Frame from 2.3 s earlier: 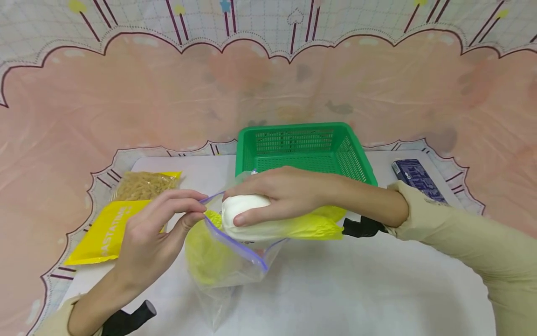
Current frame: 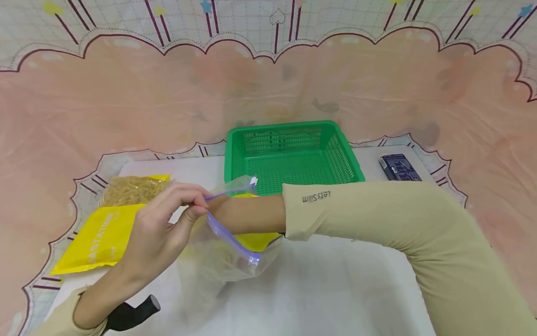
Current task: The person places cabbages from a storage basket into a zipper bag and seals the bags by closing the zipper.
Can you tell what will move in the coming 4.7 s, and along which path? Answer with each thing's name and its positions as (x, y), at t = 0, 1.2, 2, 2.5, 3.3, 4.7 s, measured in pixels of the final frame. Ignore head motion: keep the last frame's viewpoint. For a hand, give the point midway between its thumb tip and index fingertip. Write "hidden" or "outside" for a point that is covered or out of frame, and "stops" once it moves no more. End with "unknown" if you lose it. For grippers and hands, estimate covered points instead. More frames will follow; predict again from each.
clear zipper bag with purple seal: (223, 252) (215, 250) (213, 250) (214, 248) (213, 249) (236, 231)
white and yellow napa cabbage: (242, 237) hidden (222, 237) (226, 233) (223, 232) (249, 207)
yellow-green cabbage: (200, 250) (194, 240) (188, 237) (183, 237) (182, 238) (213, 238)
left hand: (203, 211) (193, 206) (181, 206) (177, 206) (172, 206) (139, 219)

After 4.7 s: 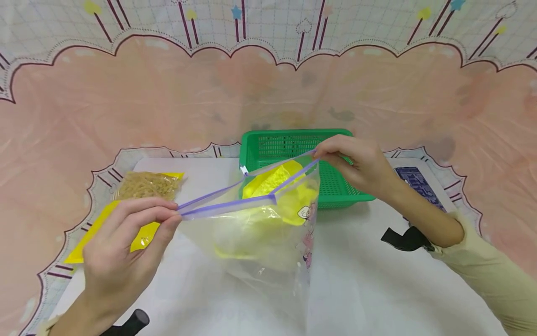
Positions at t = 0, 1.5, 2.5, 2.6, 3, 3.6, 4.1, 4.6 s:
clear zipper bag with purple seal: (260, 233) (259, 234) (261, 239) (261, 239) (269, 239) (283, 239) (283, 240) (273, 249)
white and yellow napa cabbage: (274, 210) (269, 213) (271, 217) (271, 218) (272, 219) (287, 227) (290, 230) (277, 251)
yellow-green cabbage: (237, 238) (237, 238) (239, 242) (239, 242) (242, 242) (268, 247) (268, 241) (233, 277)
left hand: (171, 216) (178, 217) (181, 219) (182, 222) (192, 233) (228, 242) (241, 237) (223, 226)
right hand: (313, 159) (307, 168) (309, 172) (309, 172) (306, 171) (297, 178) (294, 179) (299, 178)

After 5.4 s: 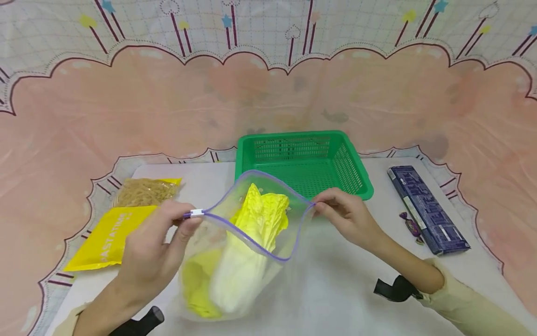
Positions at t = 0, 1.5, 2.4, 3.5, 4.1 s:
clear zipper bag with purple seal: (245, 248) (237, 269) (238, 270) (239, 270) (241, 274)
white and yellow napa cabbage: (250, 250) (249, 263) (252, 264) (252, 268) (254, 271)
yellow-green cabbage: (201, 285) (203, 296) (207, 294) (209, 289) (212, 293)
left hand: (192, 220) (222, 232) (226, 235) (224, 243) (223, 251)
right hand: (309, 209) (231, 228) (234, 234) (237, 242) (234, 251)

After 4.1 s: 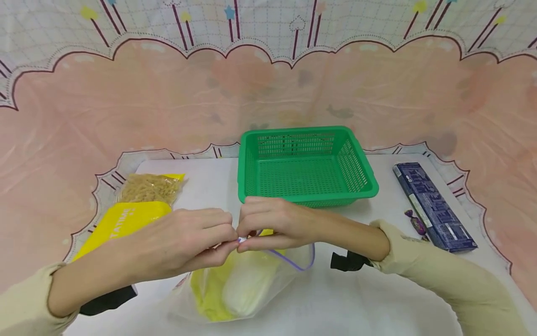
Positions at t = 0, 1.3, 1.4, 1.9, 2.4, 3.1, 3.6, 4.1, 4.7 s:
clear zipper bag with purple seal: (242, 273) (243, 274) (244, 275) (244, 278) (248, 296) (250, 282) (253, 281) (252, 281) (248, 288)
white and yellow napa cabbage: (255, 269) (259, 268) (259, 268) (259, 274) (265, 293) (262, 282) (265, 281) (263, 280) (265, 290)
yellow-green cabbage: (212, 291) (216, 296) (217, 297) (219, 303) (218, 312) (216, 299) (218, 298) (216, 299) (216, 307)
left hand: (224, 249) (218, 248) (217, 251) (193, 264) (181, 280) (189, 266) (191, 265) (191, 265) (198, 275)
right hand: (236, 248) (241, 247) (240, 248) (257, 252) (267, 262) (278, 256) (280, 250) (279, 244) (271, 265)

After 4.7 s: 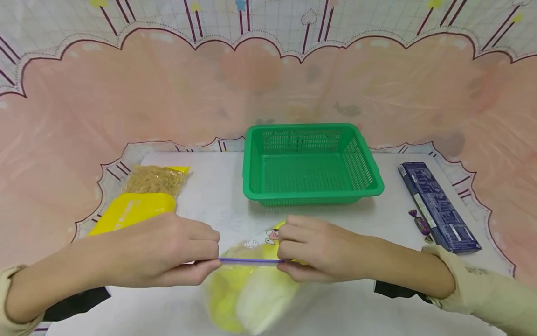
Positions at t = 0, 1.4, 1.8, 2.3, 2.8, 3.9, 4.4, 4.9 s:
clear zipper bag with purple seal: (256, 283) (247, 266) (238, 265) (245, 262) (247, 270) (244, 269) (237, 267) (236, 264)
white and yellow napa cabbage: (273, 286) (256, 271) (250, 267) (259, 266) (261, 276) (262, 275) (252, 271) (249, 266)
yellow-green cabbage: (224, 301) (204, 276) (201, 279) (212, 282) (214, 293) (212, 285) (203, 279) (201, 278)
left hand: (207, 268) (220, 221) (217, 223) (211, 225) (204, 228) (194, 236) (188, 230) (188, 229)
right hand: (278, 261) (265, 231) (267, 234) (272, 227) (267, 230) (270, 241) (268, 248) (265, 238)

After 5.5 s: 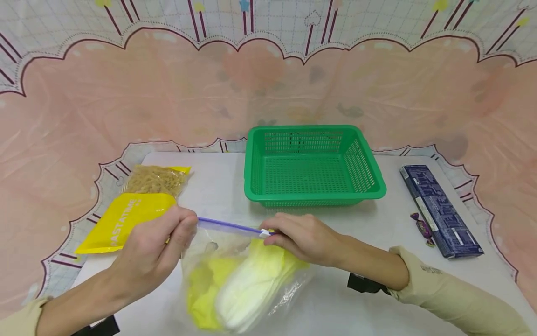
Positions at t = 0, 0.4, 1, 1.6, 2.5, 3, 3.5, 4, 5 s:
clear zipper bag with purple seal: (240, 273) (242, 271) (242, 271) (233, 271) (223, 270) (219, 265) (214, 276) (215, 276) (236, 278)
white and yellow napa cabbage: (256, 280) (259, 277) (258, 275) (252, 271) (242, 270) (237, 262) (232, 276) (239, 278) (262, 278)
yellow-green cabbage: (205, 294) (207, 288) (209, 286) (203, 289) (189, 294) (183, 283) (174, 299) (176, 305) (199, 314)
left hand: (189, 232) (190, 235) (192, 235) (173, 238) (141, 237) (131, 236) (121, 234) (129, 225) (157, 233)
right hand: (259, 239) (263, 240) (259, 242) (269, 235) (292, 233) (303, 236) (302, 236) (304, 231) (310, 225)

